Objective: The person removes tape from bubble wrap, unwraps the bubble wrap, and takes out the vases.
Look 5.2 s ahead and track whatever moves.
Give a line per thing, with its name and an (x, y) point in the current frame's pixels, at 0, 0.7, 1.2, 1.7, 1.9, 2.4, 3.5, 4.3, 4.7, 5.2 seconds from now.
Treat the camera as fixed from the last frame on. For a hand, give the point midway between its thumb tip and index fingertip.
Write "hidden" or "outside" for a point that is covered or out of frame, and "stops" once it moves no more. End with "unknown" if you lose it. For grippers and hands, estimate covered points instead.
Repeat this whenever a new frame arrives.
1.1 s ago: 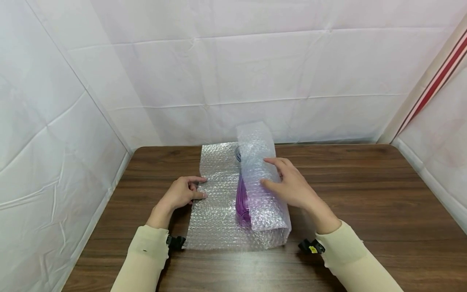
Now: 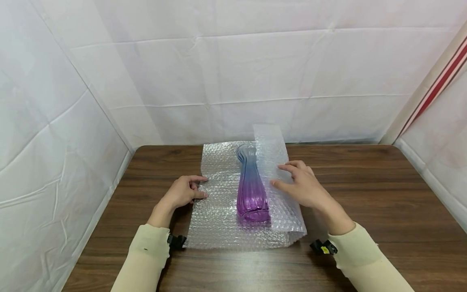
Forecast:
clear bubble wrap sheet: (246, 193) (250, 193) (253, 192) (255, 192) (255, 192) (256, 192) (260, 192) (264, 192) (265, 192) (268, 192)
right hand: (275, 172) (282, 171) (288, 172) (295, 173) (294, 173) (297, 175) (309, 181) (320, 178) (323, 180) (329, 181)

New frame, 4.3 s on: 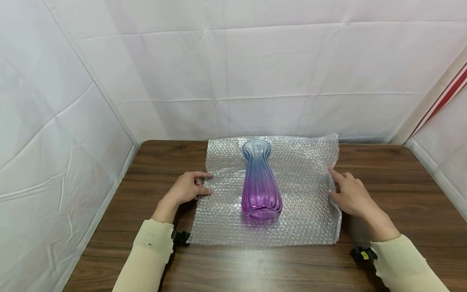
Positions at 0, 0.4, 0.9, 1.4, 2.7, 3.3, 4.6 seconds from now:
left hand: (216, 182) (216, 182) (216, 182) (216, 183) (211, 169) (226, 163) (247, 165)
right hand: (327, 177) (331, 180) (337, 181) (340, 184) (333, 179) (315, 171) (286, 170)

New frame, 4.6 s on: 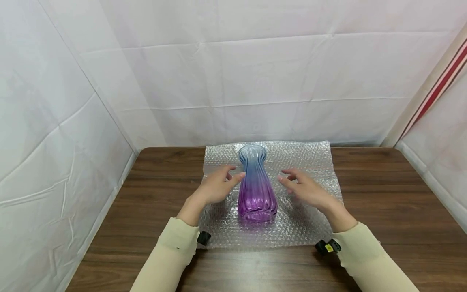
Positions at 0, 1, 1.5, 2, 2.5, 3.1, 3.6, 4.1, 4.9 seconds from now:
blue and purple glass vase: (255, 187) (255, 186) (255, 187) (256, 187) (255, 187) (255, 185) (251, 181) (246, 179) (237, 174)
left hand: (243, 169) (250, 169) (252, 169) (252, 170) (253, 170) (254, 169) (251, 168) (243, 168) (235, 166)
right hand: (280, 172) (265, 174) (263, 174) (262, 175) (261, 175) (261, 173) (259, 170) (253, 168) (243, 165)

